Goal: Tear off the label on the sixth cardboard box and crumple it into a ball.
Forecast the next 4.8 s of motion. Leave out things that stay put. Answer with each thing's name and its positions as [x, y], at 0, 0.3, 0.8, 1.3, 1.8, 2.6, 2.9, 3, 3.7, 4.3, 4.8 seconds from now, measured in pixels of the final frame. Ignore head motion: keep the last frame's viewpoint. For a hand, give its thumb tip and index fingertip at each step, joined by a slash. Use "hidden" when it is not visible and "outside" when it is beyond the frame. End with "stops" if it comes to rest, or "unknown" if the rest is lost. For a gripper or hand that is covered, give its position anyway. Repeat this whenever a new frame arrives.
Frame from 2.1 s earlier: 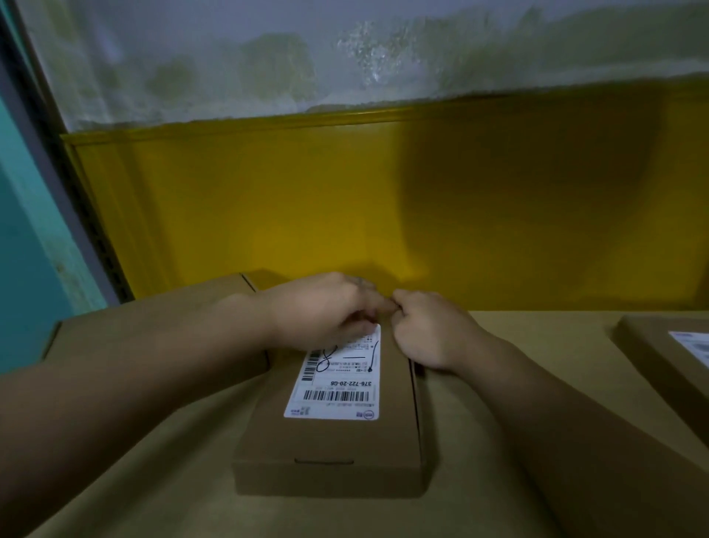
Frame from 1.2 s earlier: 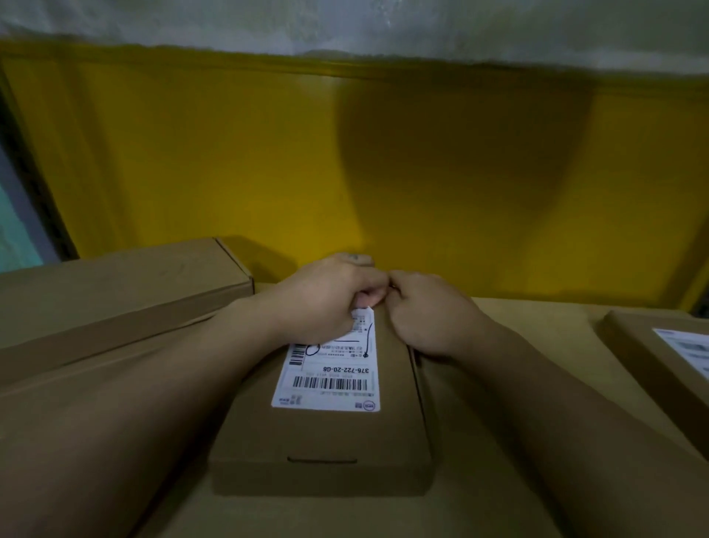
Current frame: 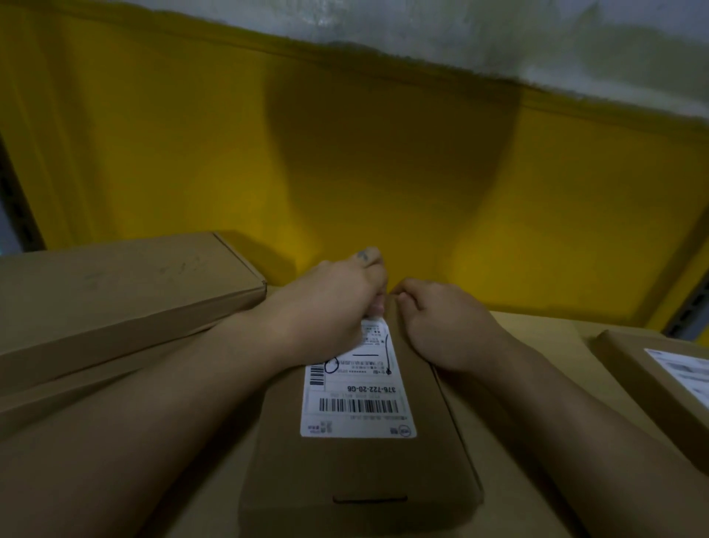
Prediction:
flat brown cardboard box: [357, 399] [360, 398] [406, 401] [402, 402] [398, 406] [407, 404] [408, 404] [407, 403] [395, 402] [396, 398] [406, 397]
white shipping label: [357, 379] [356, 374] [396, 372] [392, 378] [388, 377] [394, 373] [395, 375] [394, 374] [385, 375] [388, 371] [391, 367]
left hand: [367, 309]/[380, 305] [355, 274]/[373, 279] [370, 287]/[375, 286] [369, 279]/[360, 285] [363, 274]/[341, 299] [363, 275]/[339, 295] [363, 275]/[342, 294] [363, 275]/[341, 293] [363, 271]/[343, 293] [365, 270]/[342, 291] [366, 276]/[343, 294]
right hand: [398, 289]/[395, 301] [398, 295]/[376, 285] [391, 300]/[394, 310] [385, 305]/[387, 310] [385, 298]/[385, 304] [404, 258]/[394, 240] [356, 305]/[363, 305] [362, 299]/[363, 303] [373, 325]/[381, 318] [385, 297]/[391, 304] [397, 259]/[397, 272]

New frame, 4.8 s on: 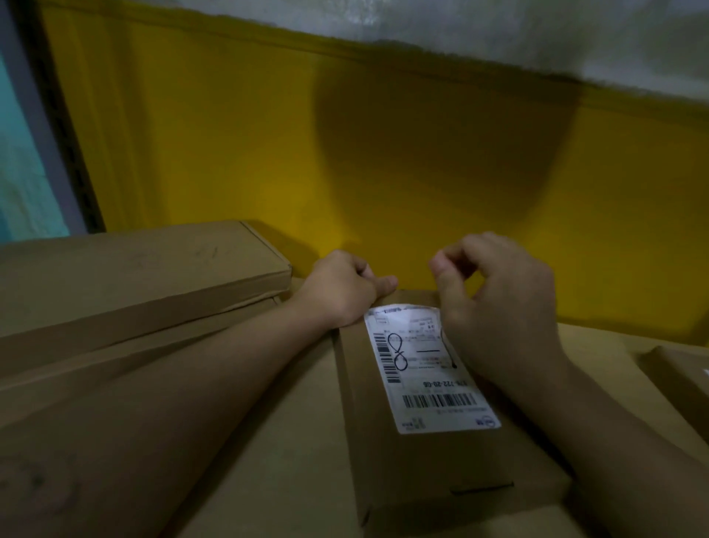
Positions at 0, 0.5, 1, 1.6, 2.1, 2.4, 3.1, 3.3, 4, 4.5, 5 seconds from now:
flat brown cardboard box: [434, 399] [431, 400] [421, 399] [422, 398] [420, 396] [420, 396] [421, 395] [421, 394] [425, 391] stops
right hand: [433, 259]/[433, 272] [376, 299]/[372, 297] [386, 320]/[395, 314] [398, 301]/[403, 306] [397, 300]/[402, 307] [399, 297]/[404, 304] [405, 289]/[407, 297] [409, 288]/[409, 294] [422, 281]/[420, 288] [429, 259]/[431, 232] [399, 306]/[399, 311]

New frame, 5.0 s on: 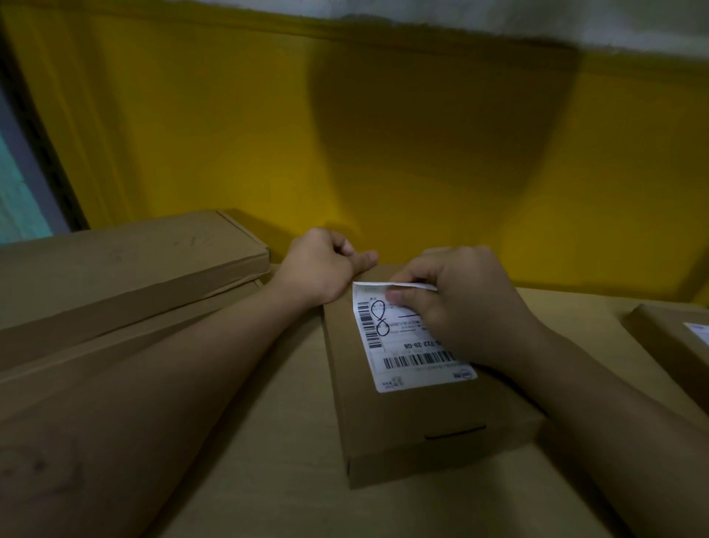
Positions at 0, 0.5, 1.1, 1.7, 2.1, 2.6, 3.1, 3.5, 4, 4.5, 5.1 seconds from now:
flat brown cardboard box: [417, 359] [404, 354] [402, 348] [405, 339] [414, 340] [419, 334] [418, 337] [398, 331] [414, 347] [424, 341] [438, 338]
white shipping label: [405, 336] [400, 330] [403, 321] [407, 307] [412, 311] [422, 312] [429, 313] [394, 300] [416, 321] [423, 307] [429, 295]
left hand: [378, 252]/[354, 268] [372, 246]/[354, 264] [374, 246]/[354, 264] [374, 249]/[353, 254] [364, 246]/[349, 257] [380, 246]/[401, 254] [459, 307]/[427, 285] [417, 266]/[388, 276] [445, 294]/[461, 289] [442, 279]/[449, 288] [444, 265]/[445, 271]
right hand: [383, 283]/[384, 288] [397, 280]/[388, 280] [410, 268]/[405, 276] [422, 254]/[418, 259] [413, 256]/[405, 262] [446, 242]/[435, 239] [435, 271]/[435, 261] [424, 273]/[433, 273] [420, 277]/[418, 262] [422, 273]/[418, 259] [430, 260]/[433, 269]

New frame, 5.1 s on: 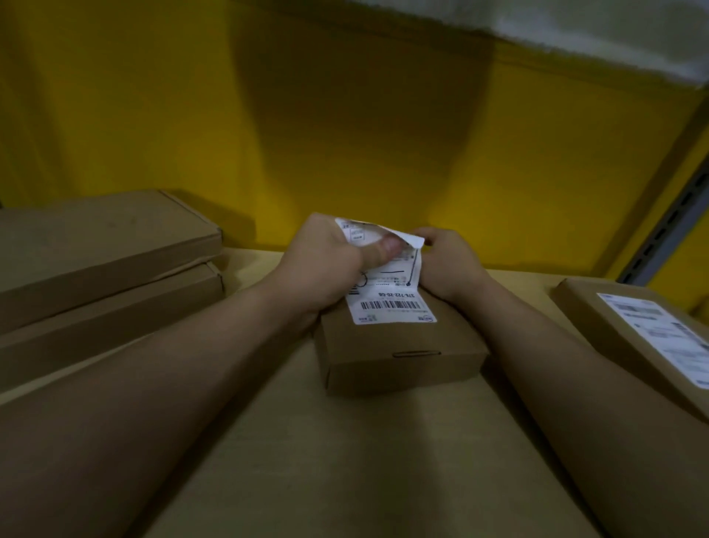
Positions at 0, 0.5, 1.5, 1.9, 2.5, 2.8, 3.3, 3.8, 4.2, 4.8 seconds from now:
flat brown cardboard box: [393, 315] [395, 314] [397, 305] [391, 301] [395, 286] [407, 280] [411, 283] [415, 286] [417, 289] [412, 296]
white shipping label: [384, 274] [382, 268] [375, 259] [378, 265] [374, 253] [382, 251] [391, 243] [404, 234] [415, 233] [421, 225]
left hand: [398, 245]/[399, 250] [398, 236]/[402, 234] [371, 204]/[380, 228] [370, 197]/[388, 224] [387, 254]/[381, 237] [395, 291]/[397, 237] [390, 313]/[396, 250] [397, 313]/[395, 251] [398, 316]/[390, 256] [400, 315]/[397, 256]
right hand: [385, 241]/[389, 250] [379, 246]/[390, 245] [411, 202]/[407, 230] [364, 263]/[372, 236] [385, 214]/[382, 238] [396, 216]/[407, 247] [416, 208]/[421, 242] [433, 196]/[434, 234] [438, 206]/[438, 228] [451, 202]/[447, 226]

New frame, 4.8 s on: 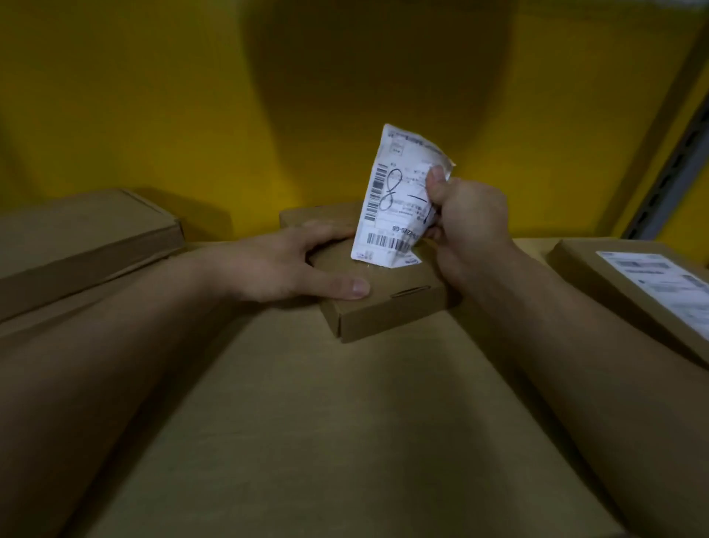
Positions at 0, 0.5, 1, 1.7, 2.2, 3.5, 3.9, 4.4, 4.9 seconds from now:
flat brown cardboard box: [366, 266] [370, 255] [311, 289] [306, 298] stops
white shipping label: [399, 197] [458, 153] [377, 154] [377, 162] [341, 168] [345, 178] [348, 188] [345, 184] [354, 181]
left hand: [370, 292]/[373, 233] [370, 292]/[367, 237] [339, 261]/[336, 238] [290, 140]/[299, 184] [335, 195]/[327, 152] [320, 161]/[317, 167] [321, 162]/[318, 164] [324, 183]/[343, 176] [339, 181]/[349, 180]
right hand: [427, 169]/[424, 194] [481, 152]/[467, 153] [401, 163]/[392, 146] [385, 177]/[381, 139] [373, 172]/[397, 90] [369, 156]/[363, 155] [352, 188]/[351, 172] [369, 181]/[346, 165] [363, 180]/[356, 139]

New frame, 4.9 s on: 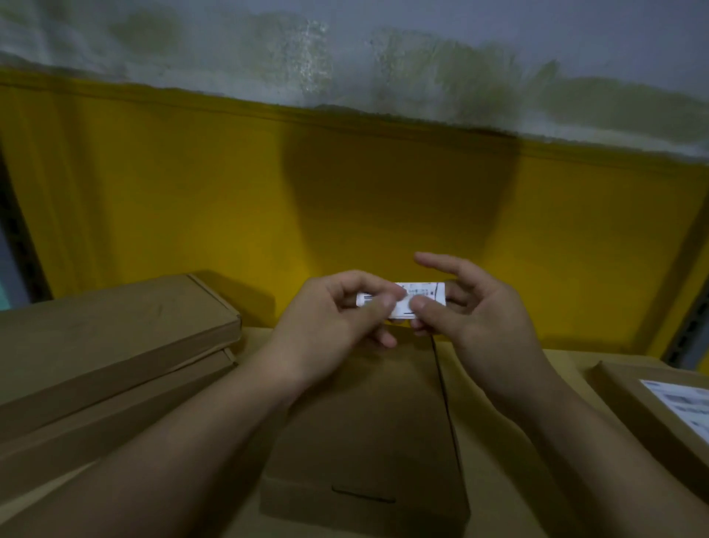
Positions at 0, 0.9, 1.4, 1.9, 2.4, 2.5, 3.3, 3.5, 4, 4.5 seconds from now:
white shipping label: [405, 300] [394, 289] [394, 285] [400, 290] [402, 297] [401, 301] [402, 318] [388, 307] [398, 315] [392, 312]
left hand: [392, 299]/[401, 299] [380, 296]/[388, 285] [377, 286]/[382, 285] [392, 309]/[386, 295] [391, 305]/[385, 311] [397, 308]/[388, 323] [399, 315]/[393, 314] [382, 309]/[380, 307] [384, 310]/[402, 295] [385, 304]/[385, 287]
right hand: [413, 298]/[410, 264] [409, 295]/[412, 290] [402, 297]/[405, 295] [404, 301]/[398, 287] [412, 296]/[408, 289] [405, 300]/[406, 286] [402, 306]/[390, 308] [400, 308]/[380, 286] [408, 302]/[404, 301] [399, 303]/[393, 277]

